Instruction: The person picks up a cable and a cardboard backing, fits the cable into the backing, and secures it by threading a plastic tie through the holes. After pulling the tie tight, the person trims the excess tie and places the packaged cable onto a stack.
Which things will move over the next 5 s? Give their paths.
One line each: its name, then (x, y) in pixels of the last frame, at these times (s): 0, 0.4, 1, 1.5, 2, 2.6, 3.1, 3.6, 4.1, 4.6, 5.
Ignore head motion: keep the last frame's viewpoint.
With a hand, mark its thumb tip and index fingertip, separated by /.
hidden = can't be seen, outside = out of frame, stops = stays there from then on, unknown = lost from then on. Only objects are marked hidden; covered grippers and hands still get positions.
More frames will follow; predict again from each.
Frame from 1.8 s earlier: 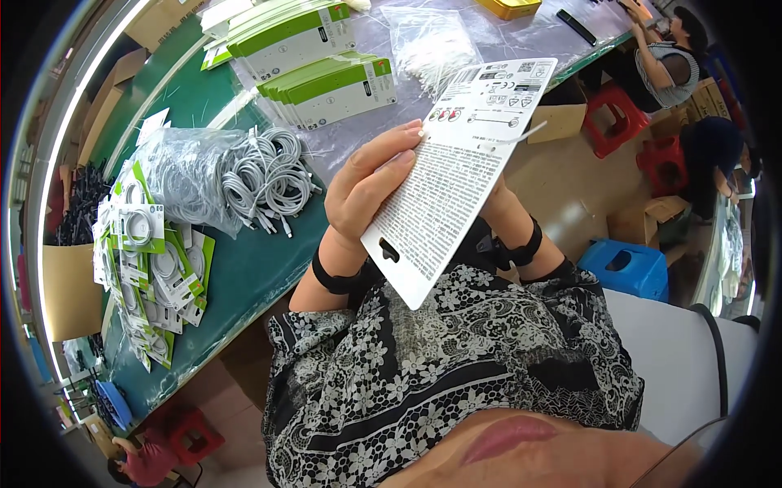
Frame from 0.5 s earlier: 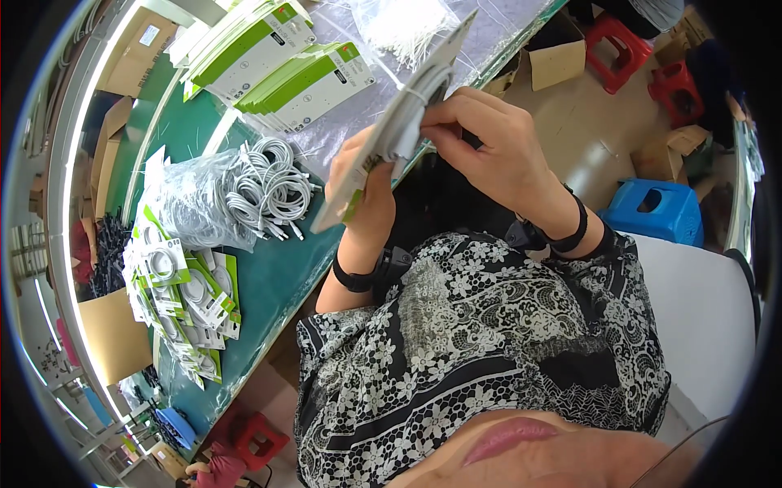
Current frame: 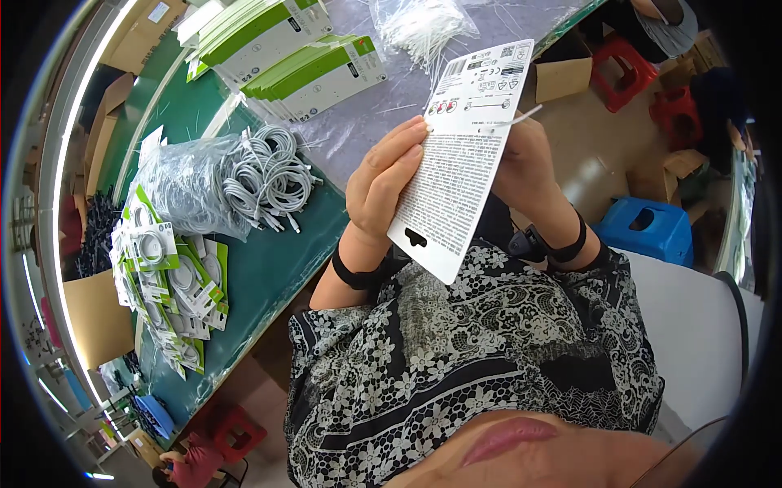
green and white backing card with coiled cable: (462, 159) (461, 156) (392, 111) (392, 113) (455, 154) (404, 114) (423, 108) (416, 108) (429, 110) (418, 115) (404, 112)
white plastic zip tie: (523, 117) (524, 127) (437, 138) hidden hidden (434, 135) (442, 144) (432, 137) (439, 141) (420, 139) (420, 130)
left hand: (427, 166)/(417, 148) (426, 163)/(416, 148) (402, 148)/(383, 129) (388, 146)/(354, 121) (427, 159)/(416, 146) (416, 144)/(403, 122) (402, 142)/(413, 120) (396, 144)/(407, 121) (404, 145)/(421, 130) (390, 134)/(401, 125) (395, 134)/(395, 125)

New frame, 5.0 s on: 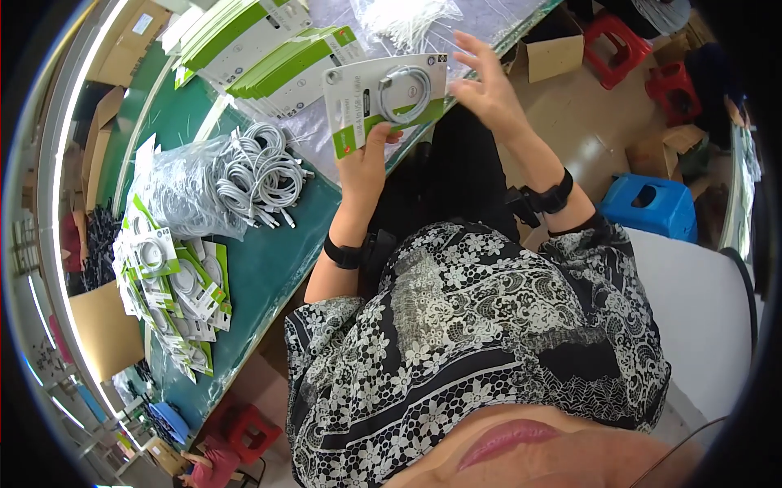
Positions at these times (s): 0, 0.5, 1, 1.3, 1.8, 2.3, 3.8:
green and white backing card with coiled cable: (389, 99) (394, 90) (374, 83) (376, 84) (382, 91) (421, 102) (450, 133)
white plastic zip tie: (406, 116) hidden hidden hidden (369, 108) (395, 117) (416, 137)
left hand: (380, 122)/(381, 113) (379, 112)/(381, 112) (391, 109)/(369, 105) (364, 101)/(356, 98) (395, 109)/(388, 95) (420, 130)/(417, 108) (428, 155)/(435, 136)
right hand: (454, 81)/(454, 45) (431, 95)/(434, 78) (413, 93)/(421, 81) (401, 104)/(407, 98) (410, 100)/(409, 104) (431, 89)/(418, 81) (443, 117)/(427, 102)

